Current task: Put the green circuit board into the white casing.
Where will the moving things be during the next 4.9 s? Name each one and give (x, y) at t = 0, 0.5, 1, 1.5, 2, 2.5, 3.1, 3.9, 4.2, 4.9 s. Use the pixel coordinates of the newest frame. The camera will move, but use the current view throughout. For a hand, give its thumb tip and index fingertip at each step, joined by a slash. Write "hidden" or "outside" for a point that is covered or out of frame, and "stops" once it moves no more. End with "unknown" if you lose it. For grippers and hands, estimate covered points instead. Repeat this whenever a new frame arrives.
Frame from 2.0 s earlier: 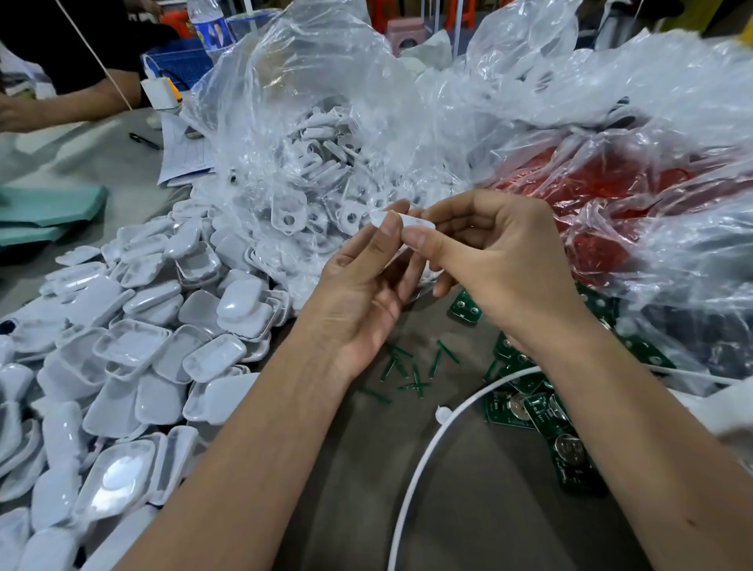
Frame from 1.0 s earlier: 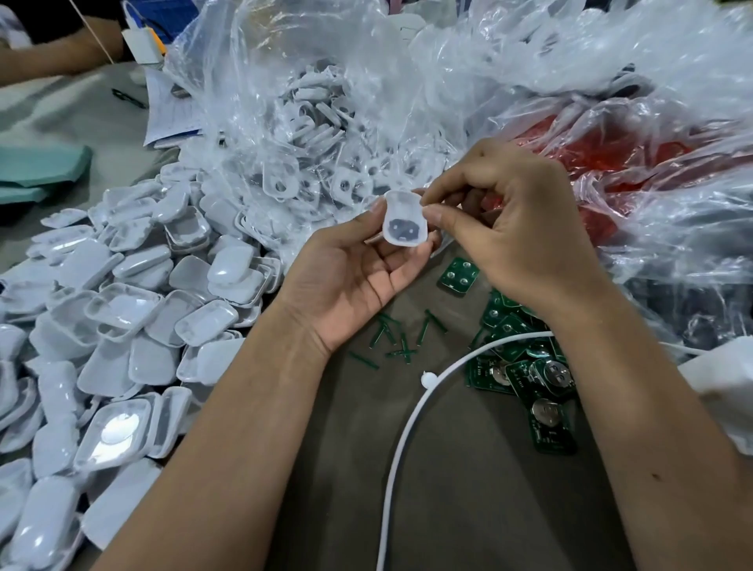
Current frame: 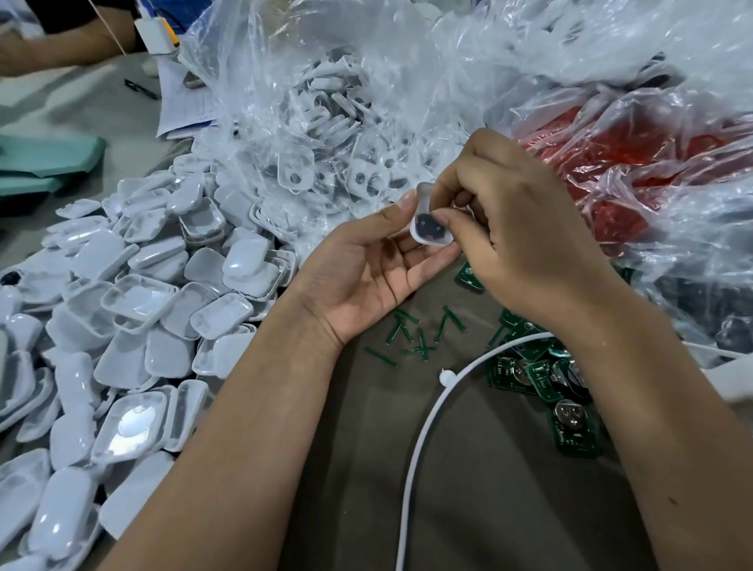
white plastic casing: (429, 218) (420, 206) (418, 208) (418, 211) (424, 207) (431, 216) stops
left hand: (420, 203)/(447, 205) (408, 200)/(439, 195) (405, 198)/(432, 195) (406, 202)/(431, 200) (411, 200)/(441, 198) (420, 201)/(446, 198) (423, 198)/(449, 208) (422, 199)/(446, 205) stops
right hand: (441, 213)/(444, 213) (444, 183)/(432, 186) (427, 198)/(409, 200) (427, 204)/(410, 208) (440, 196)/(441, 191) (436, 213)/(441, 213) (443, 209)/(448, 211) (449, 205)/(455, 205) (444, 212)/(452, 211) (430, 225)/(434, 220)

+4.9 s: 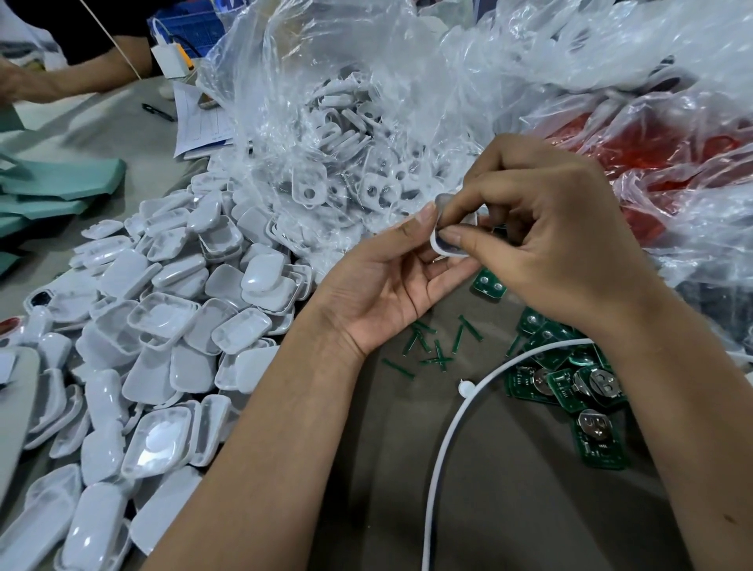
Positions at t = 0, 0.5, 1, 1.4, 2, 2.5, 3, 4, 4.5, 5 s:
white plastic casing: (448, 226) (444, 215) (442, 215) (441, 213) (439, 212) (437, 213) (441, 205) (440, 304) stops
green circuit board: (488, 285) (488, 285) (488, 285) (488, 285) (488, 285) (488, 285) (488, 285) (488, 285) (496, 275) (502, 266)
left hand: (434, 216)/(462, 216) (432, 215)/(465, 201) (437, 211)/(461, 199) (422, 211)/(460, 201) (419, 210)/(455, 198) (425, 207)/(456, 200) (441, 221)/(450, 176) (358, 175)/(381, 173) (370, 181)/(391, 175) (381, 185)/(400, 182)
right hand: (445, 236)/(449, 231) (495, 151)/(461, 187) (462, 177)/(438, 215) (482, 166)/(449, 206) (462, 185)/(434, 214) (457, 186)/(427, 209) (453, 181)/(459, 179) (439, 334)/(428, 291) (457, 290)/(466, 262) (487, 291)/(490, 252)

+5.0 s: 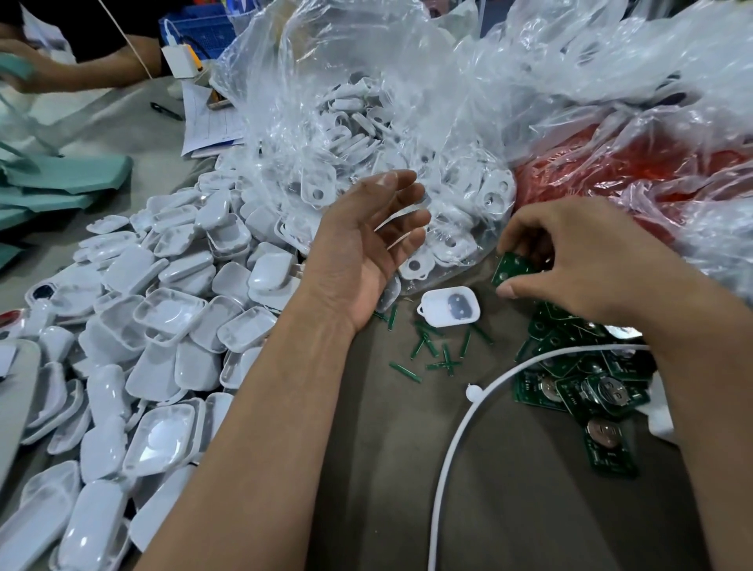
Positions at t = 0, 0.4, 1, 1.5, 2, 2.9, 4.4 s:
white plastic casing: (449, 307) (449, 307) (449, 307) (453, 301) (469, 244) (472, 238) (479, 206)
green circuit board: (513, 271) (509, 225) (475, 213) (494, 211) (487, 222) (478, 232) (483, 206)
left hand: (393, 187)/(411, 185) (480, 220)/(474, 220) (456, 240)/(443, 228) (452, 330)/(446, 292) (482, 258)/(463, 230) (485, 252)/(478, 220) (473, 229)/(467, 203)
right hand: (494, 296)/(499, 257) (488, 219)/(488, 200) (486, 200)/(491, 192) (505, 202)/(514, 197) (497, 205)/(507, 203) (486, 207)/(496, 214) (482, 209)/(500, 204)

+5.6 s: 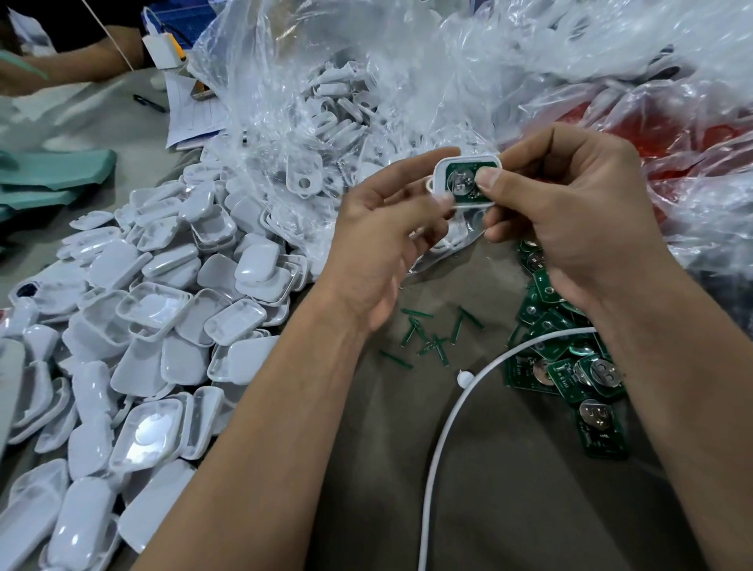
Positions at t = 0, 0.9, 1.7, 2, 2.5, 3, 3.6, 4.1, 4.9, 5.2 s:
white plastic casing: (466, 181) (446, 199) (447, 203) (444, 205) (448, 181) (455, 192) (449, 193) (448, 189) stops
green circuit board: (467, 182) (453, 197) (454, 201) (450, 205) (448, 182) (457, 193) (451, 194) stops
left hand: (446, 205)/(451, 169) (466, 233)/(448, 190) (469, 240)/(451, 192) (472, 237)/(455, 193) (427, 169)/(468, 173) (435, 173)/(472, 187) (427, 173)/(469, 187) (423, 172)/(465, 183) (441, 173)/(471, 179) (438, 177)/(469, 179)
right hand: (477, 175)/(498, 175) (456, 204)/(462, 183) (454, 213)/(461, 197) (455, 216)/(462, 200) (479, 162)/(474, 155) (455, 192)/(464, 169) (454, 187)/(464, 172) (454, 185)/(464, 170) (453, 186)/(469, 176) (453, 186)/(472, 176)

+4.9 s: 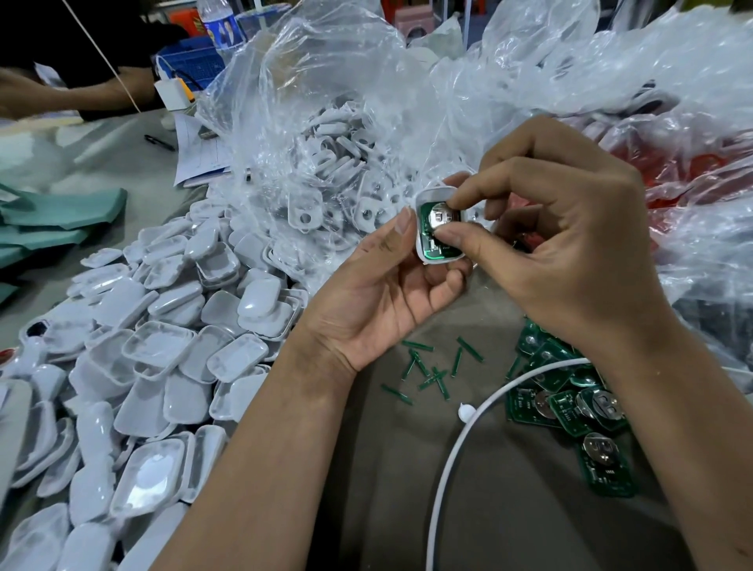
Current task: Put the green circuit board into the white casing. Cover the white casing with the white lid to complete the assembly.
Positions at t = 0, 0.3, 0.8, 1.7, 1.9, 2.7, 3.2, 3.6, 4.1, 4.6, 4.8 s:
white plastic casing: (439, 226) (439, 226) (442, 228) (428, 219) (429, 218) (223, 169) (188, 166) (274, 158) (405, 190) (434, 205) (441, 210)
green circuit board: (441, 230) (440, 231) (443, 230) (428, 220) (429, 220) (223, 167) (186, 163) (274, 155) (410, 187) (439, 203) (447, 208)
white plastic lid: hidden hidden hidden hidden hidden hidden (313, 292) (412, 230) (485, 206) (529, 188) (521, 210)
left hand: (431, 217)/(463, 218) (429, 221)/(461, 218) (425, 219)/(455, 210) (406, 206)/(445, 210) (406, 205)/(445, 214) (202, 167)/(230, 156) (165, 167)/(198, 150) (255, 160)/(288, 151) (406, 206)/(398, 177) (445, 241)/(429, 186) (451, 250)/(437, 188)
right hand: (445, 225)/(460, 215) (445, 225)/(463, 215) (445, 228)/(454, 214) (461, 196)/(437, 208) (460, 193)/(436, 206) (330, 242)/(324, 253) (288, 329)/(297, 321) (427, 234)/(415, 238) (490, 204)/(465, 192) (514, 184)/(502, 172) (520, 186)/(515, 179)

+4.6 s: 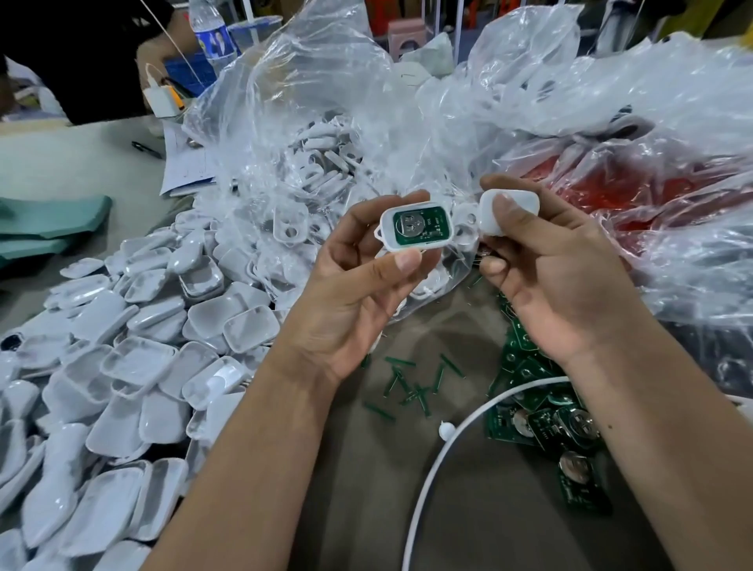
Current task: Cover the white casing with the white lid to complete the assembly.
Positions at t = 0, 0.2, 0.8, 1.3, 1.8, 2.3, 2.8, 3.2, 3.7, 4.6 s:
white plastic casing: (415, 227) (421, 233) (425, 248) (423, 252) (423, 252) (425, 255) (426, 257) (422, 240) (418, 242) (424, 250)
green circuit board: (420, 226) (427, 231) (433, 246) (432, 252) (433, 253) (435, 255) (433, 258) (426, 240) (418, 243) (425, 253)
white plastic lid: (508, 211) (501, 231) (513, 225) (509, 229) (503, 234) (505, 235) (505, 237) (513, 230) (525, 221) (510, 228)
left hand: (425, 264)/(411, 208) (430, 272)/(418, 211) (431, 282)/(420, 230) (428, 289)/(423, 238) (427, 288)/(424, 238) (426, 291)/(429, 238) (432, 295)/(427, 243) (417, 254)/(429, 211) (395, 225)/(443, 221) (415, 241)/(441, 236)
right hand: (494, 207)/(482, 195) (501, 208)/(495, 202) (427, 254)/(435, 231) (429, 260)/(435, 235) (430, 261)/(438, 242) (431, 268)/(439, 245) (433, 267)/(437, 251) (502, 181)/(470, 188) (441, 239)/(446, 220) (427, 253)/(440, 236)

